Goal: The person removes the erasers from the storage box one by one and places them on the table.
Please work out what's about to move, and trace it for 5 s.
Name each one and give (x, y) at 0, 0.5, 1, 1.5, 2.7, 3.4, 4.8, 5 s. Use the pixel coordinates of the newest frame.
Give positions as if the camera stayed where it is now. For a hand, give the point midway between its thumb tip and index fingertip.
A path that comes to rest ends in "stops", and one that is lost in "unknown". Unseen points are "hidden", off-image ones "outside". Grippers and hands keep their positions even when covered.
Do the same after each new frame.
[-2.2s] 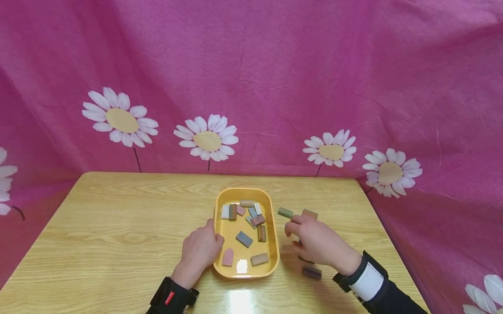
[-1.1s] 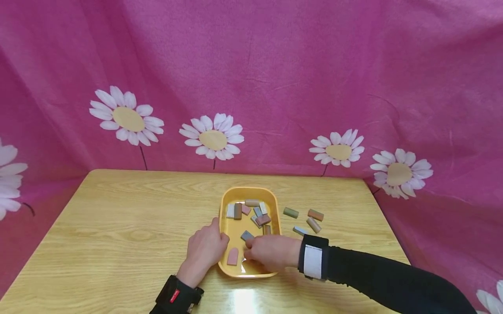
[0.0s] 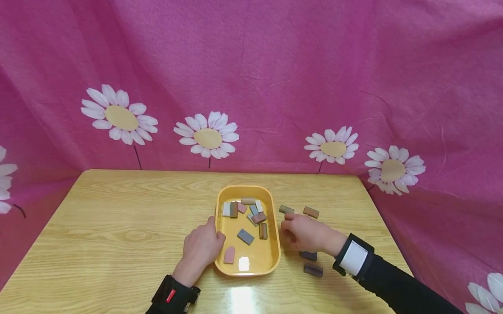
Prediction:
right hand: (291, 236) (288, 237) (265, 226) (234, 257) (272, 228) (290, 231) (230, 213) (231, 213)

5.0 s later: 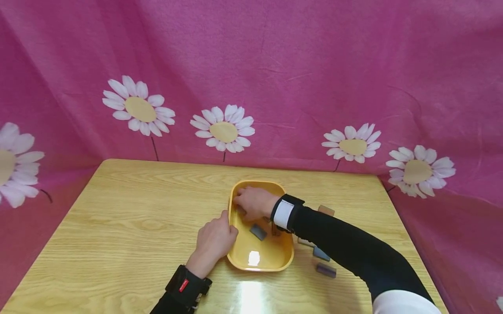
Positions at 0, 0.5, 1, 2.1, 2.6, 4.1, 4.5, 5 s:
pale grey-white eraser: hidden hidden (259, 200) (307, 200) hidden (308, 202) stops
left hand: (234, 219) (234, 219) (234, 218) (235, 218) (235, 218) (235, 219) (243, 201) (263, 195)
right hand: (244, 209) (246, 209) (261, 203) (305, 201) (302, 200) (289, 211) stops

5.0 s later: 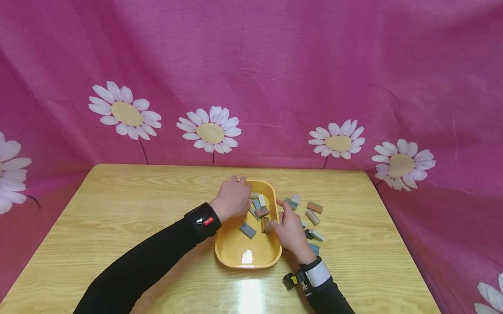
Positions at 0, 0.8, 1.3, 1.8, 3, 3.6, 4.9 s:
left hand: (251, 194) (249, 206) (221, 193) (195, 202) (250, 201) (258, 227) (213, 190)

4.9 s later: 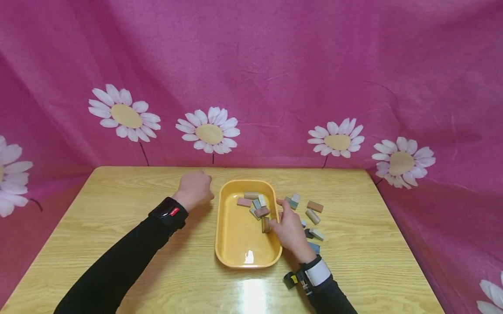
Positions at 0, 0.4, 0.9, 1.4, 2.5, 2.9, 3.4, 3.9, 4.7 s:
mauve-brown eraser: (262, 211) (262, 211) (262, 211) (262, 211) (240, 199) (231, 194) (214, 205) (198, 216) hidden
left hand: (213, 190) (209, 194) (211, 188) (254, 193) (260, 205) (233, 193) (207, 203) (204, 211) (252, 200)

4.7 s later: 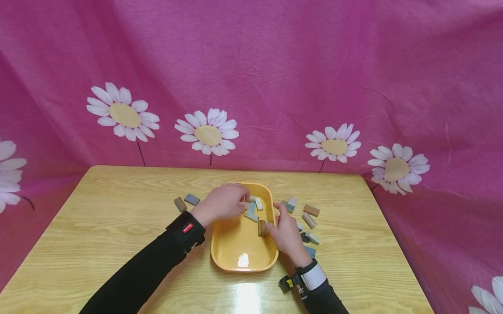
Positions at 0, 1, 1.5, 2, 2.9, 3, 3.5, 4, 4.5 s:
left hand: (249, 202) (264, 208) (266, 216) (259, 210) (210, 186) (209, 188) (211, 185) (245, 183) (250, 213)

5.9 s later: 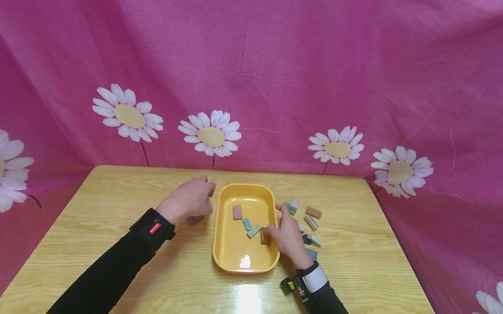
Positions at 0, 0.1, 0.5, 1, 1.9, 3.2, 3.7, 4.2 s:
left hand: (214, 201) (207, 204) (187, 212) (184, 214) (259, 211) (255, 224) (252, 224) (235, 209)

